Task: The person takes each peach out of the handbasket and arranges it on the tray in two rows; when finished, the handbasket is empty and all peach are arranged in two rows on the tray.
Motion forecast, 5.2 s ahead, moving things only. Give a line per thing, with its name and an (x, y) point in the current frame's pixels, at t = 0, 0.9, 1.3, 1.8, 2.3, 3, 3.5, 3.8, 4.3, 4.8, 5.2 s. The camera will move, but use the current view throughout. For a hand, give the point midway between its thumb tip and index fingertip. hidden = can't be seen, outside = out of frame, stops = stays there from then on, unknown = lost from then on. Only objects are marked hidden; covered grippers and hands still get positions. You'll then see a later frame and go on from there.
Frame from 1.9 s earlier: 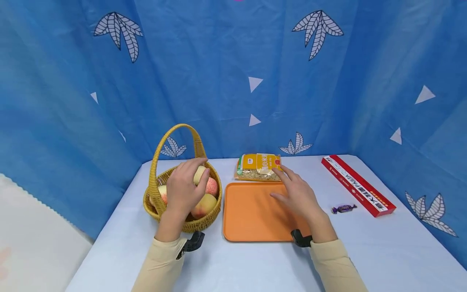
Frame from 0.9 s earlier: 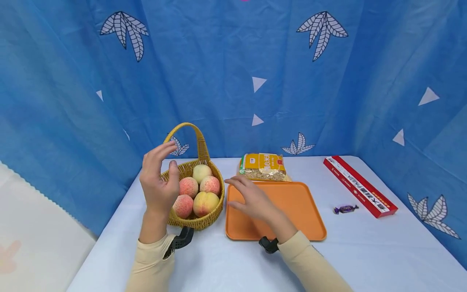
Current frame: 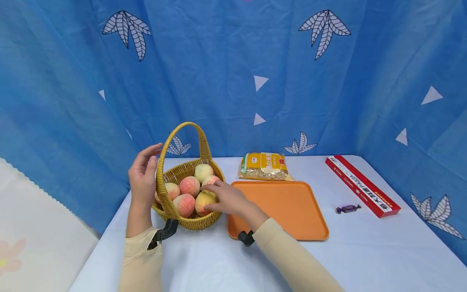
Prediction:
yellow peach with pink blush: (207, 203) (207, 205) (208, 206) (208, 207) (210, 206) (213, 198) (218, 191) (226, 186) (241, 181) (246, 189) (248, 189)
left hand: (154, 151) (149, 165) (158, 173) (161, 177) stops
right hand: (200, 201) (201, 203) (204, 206) (201, 207) (204, 205) (211, 193) (220, 186) (229, 180) (245, 174) (247, 180) (250, 181)

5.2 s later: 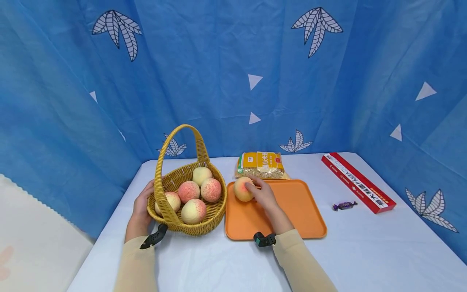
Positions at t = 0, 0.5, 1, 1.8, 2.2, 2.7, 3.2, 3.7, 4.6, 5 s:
right hand: (246, 181) (247, 184) (246, 182) (237, 180) (222, 182) (206, 188) stops

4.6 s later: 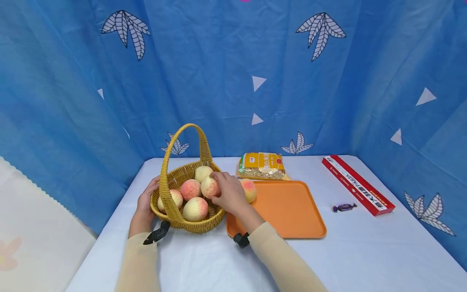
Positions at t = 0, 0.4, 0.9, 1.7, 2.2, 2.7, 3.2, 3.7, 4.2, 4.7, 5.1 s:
pink speckled peach: (211, 187) (211, 187) (219, 185) (243, 172) (261, 170) (267, 174) (268, 183) (269, 188) (268, 186) (268, 186) (271, 184)
right hand: (209, 188) (210, 189) (218, 185) (242, 172) (260, 167) (266, 171) (266, 179) (266, 183) (266, 181) (266, 183) (270, 180)

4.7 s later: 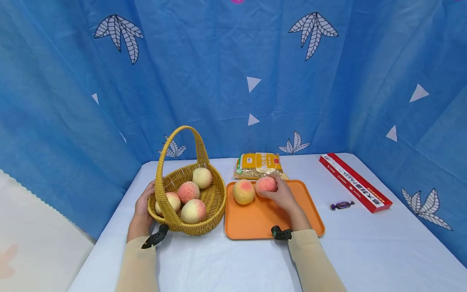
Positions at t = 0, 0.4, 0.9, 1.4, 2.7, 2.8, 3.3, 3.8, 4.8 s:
right hand: (264, 183) (267, 180) (267, 182) (267, 178) (233, 180) (231, 181) (213, 189) (196, 199) (189, 212)

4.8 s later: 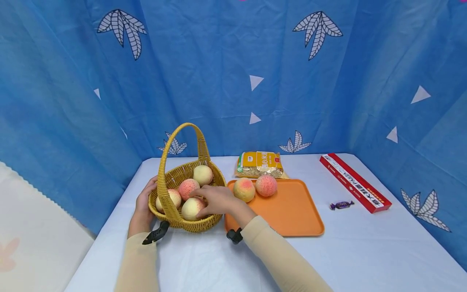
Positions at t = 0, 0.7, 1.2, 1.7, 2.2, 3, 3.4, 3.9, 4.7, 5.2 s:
cream and pink peach: (193, 209) (194, 208) (195, 206) (197, 200) (204, 199) (220, 189) (232, 181) (250, 175) (271, 172) (285, 173)
right hand: (190, 209) (192, 208) (193, 205) (194, 198) (203, 199) (219, 188) (232, 180) (248, 173) (269, 166) (285, 166)

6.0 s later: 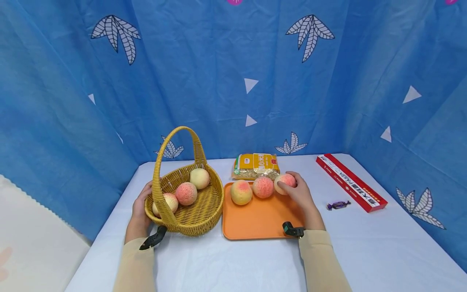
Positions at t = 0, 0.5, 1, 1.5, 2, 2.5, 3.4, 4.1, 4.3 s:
right hand: (284, 177) (283, 180) (282, 179) (282, 179) (282, 175) (274, 170) (234, 180) (201, 191) (195, 194)

